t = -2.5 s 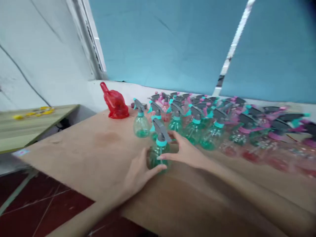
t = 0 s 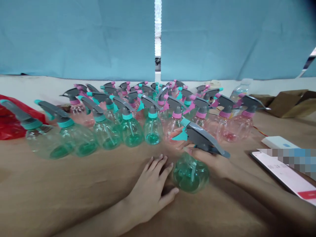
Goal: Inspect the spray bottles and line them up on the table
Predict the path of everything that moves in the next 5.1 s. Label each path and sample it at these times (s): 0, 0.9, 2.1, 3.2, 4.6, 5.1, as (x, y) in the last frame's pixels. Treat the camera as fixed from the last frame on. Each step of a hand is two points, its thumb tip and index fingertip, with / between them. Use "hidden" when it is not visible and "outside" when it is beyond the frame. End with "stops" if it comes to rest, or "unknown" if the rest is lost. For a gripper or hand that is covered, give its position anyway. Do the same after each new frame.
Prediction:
right hand: (185, 148)/(176, 135) (187, 151)/(174, 134) (188, 149)/(180, 146) (185, 149)/(176, 144) unknown

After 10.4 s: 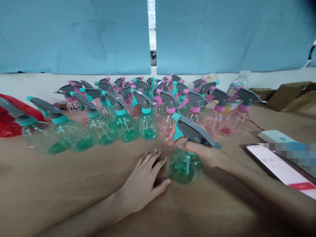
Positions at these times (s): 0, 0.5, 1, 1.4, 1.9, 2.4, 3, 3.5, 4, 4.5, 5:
green spray bottle with gray trigger head: hidden hidden (188, 153) (179, 157) (99, 183) outside outside (7, 147) (5, 138) stops
green spray bottle with gray trigger head: (36, 129) (36, 129) (36, 129) (36, 129) (36, 129) (36, 129) (36, 129) (30, 144) (23, 165) (11, 199) (118, 191)
left hand: (168, 182)/(167, 162) (168, 181)/(167, 161) (168, 181)/(167, 159) (168, 188)/(165, 156) (121, 207)/(111, 167) (23, 213)/(15, 186) outside (22, 155)/(7, 144) (7, 160)/outside (21, 232)/(11, 188) outside/(115, 180)

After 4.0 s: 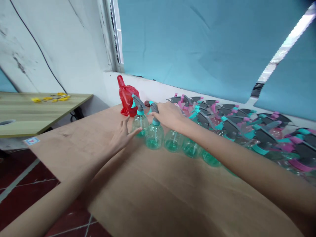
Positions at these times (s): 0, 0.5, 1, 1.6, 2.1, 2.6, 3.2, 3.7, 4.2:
green spray bottle with gray trigger head: (165, 144) (169, 166) (264, 223) outside outside outside outside outside outside
left hand: (140, 129)/(131, 116) (172, 194)/(164, 157) outside/(252, 206) outside (275, 215)/(283, 205) (259, 206)/(264, 197) (258, 205)/(260, 194) stops

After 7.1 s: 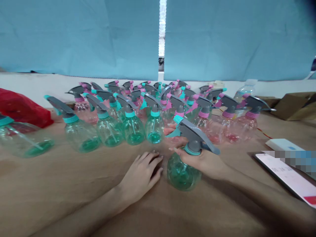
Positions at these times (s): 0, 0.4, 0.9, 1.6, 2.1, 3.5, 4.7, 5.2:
right hand: (177, 149)/(168, 150) (177, 150)/(168, 140) (182, 152)/(173, 140) (177, 147)/(174, 146) (177, 147)/(173, 140) (183, 151)/(174, 138) (178, 147)/(174, 140) (178, 147)/(172, 137)

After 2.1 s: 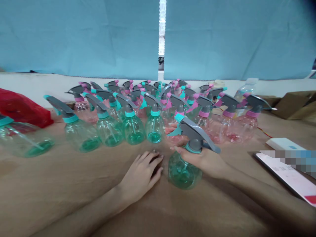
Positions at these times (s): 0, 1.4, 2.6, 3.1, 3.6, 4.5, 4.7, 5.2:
right hand: (177, 147)/(173, 139) (183, 150)/(174, 137) (178, 146)/(174, 139) (178, 146)/(173, 137) (177, 146)/(170, 129) (181, 150)/(169, 132) (184, 150)/(176, 138) (179, 147)/(171, 128)

